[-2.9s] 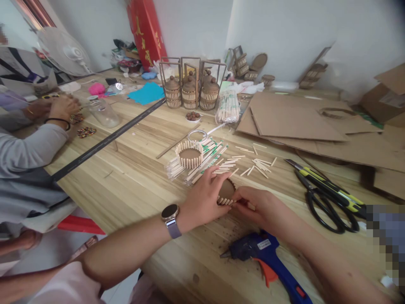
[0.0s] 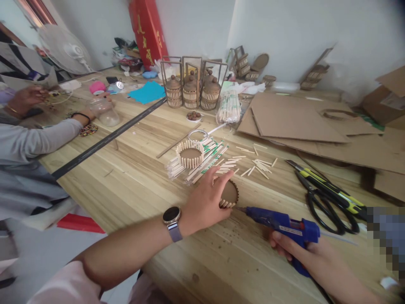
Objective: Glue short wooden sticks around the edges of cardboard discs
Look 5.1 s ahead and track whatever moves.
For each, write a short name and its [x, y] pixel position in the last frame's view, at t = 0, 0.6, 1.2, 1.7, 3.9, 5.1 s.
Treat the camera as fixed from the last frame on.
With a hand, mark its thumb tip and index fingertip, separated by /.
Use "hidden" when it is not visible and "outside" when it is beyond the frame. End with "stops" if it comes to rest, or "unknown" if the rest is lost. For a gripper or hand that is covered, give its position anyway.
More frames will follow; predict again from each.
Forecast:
blue hot glue gun: [288, 230] [284, 230] [283, 230] [282, 231] [259, 251] [259, 251]
right hand: [269, 232]/[272, 244] [265, 233]/[268, 244] [265, 233]/[265, 239] [264, 233]/[262, 235] [266, 223]/[286, 238] [243, 201]/[242, 205]

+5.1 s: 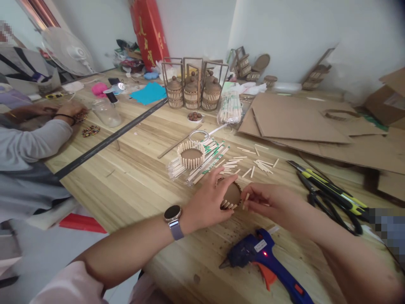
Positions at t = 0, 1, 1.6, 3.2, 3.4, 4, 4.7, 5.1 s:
blue hot glue gun: [260, 252] [260, 252] [260, 252] hidden [292, 235] [295, 229] [286, 230] [284, 230]
short wooden stick: [245, 201] [237, 206] [236, 206] hidden hidden hidden hidden hidden
right hand: [245, 202]/[243, 205] [241, 204]/[240, 211] [238, 203]/[236, 210] unknown

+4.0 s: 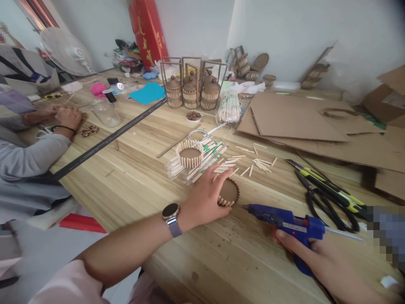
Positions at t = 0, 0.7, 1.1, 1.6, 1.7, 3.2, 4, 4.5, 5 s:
blue hot glue gun: [292, 227] [284, 228] [282, 228] [281, 228] [281, 228] [280, 228] [280, 230] [279, 239] [256, 242]
right hand: [274, 230]/[273, 237] [268, 234]/[260, 226] [266, 233]/[258, 227] [265, 234]/[259, 227] [265, 234]/[259, 227] [264, 233]/[259, 228] [265, 233]/[265, 234] [275, 238]/[279, 258] [266, 216]/[273, 231]

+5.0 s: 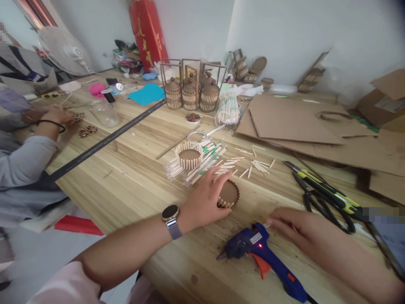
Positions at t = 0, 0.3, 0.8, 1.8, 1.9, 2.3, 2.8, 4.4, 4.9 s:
blue hot glue gun: [256, 245] [256, 245] [256, 245] [256, 245] [256, 245] [256, 245] [256, 245] [255, 244] [266, 232]
short wooden stick: hidden hidden [248, 186] [238, 204] [236, 205] [235, 205] [234, 205] hidden hidden
right hand: [265, 217]/[271, 232] [261, 179]/[243, 168] [257, 186]/[255, 190] [239, 202]/[242, 207] [238, 203]/[241, 208] [237, 203]/[239, 209] [236, 203]/[240, 210] [268, 261]/[271, 264] unknown

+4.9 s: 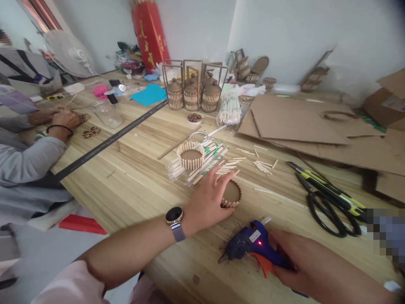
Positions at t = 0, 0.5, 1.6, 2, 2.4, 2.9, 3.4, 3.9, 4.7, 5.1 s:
blue hot glue gun: [269, 234] [280, 222] [296, 212] [295, 217] [290, 224] [282, 227] [280, 227] stops

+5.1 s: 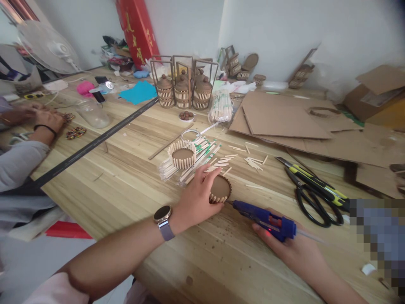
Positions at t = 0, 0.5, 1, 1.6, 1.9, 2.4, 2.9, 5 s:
blue hot glue gun: [268, 220] [275, 229] [250, 241] [248, 237] [248, 237] [248, 237] [248, 237] hidden
short wooden stick: [252, 186] [252, 186] [252, 186] [251, 185] [251, 185] [228, 198] [225, 200] hidden
right hand: [256, 223]/[255, 225] [266, 236]/[270, 250] [257, 241]/[270, 264] [256, 188]/[251, 186] [252, 186]/[249, 189] [233, 197]/[230, 200] [231, 198]/[226, 202] unknown

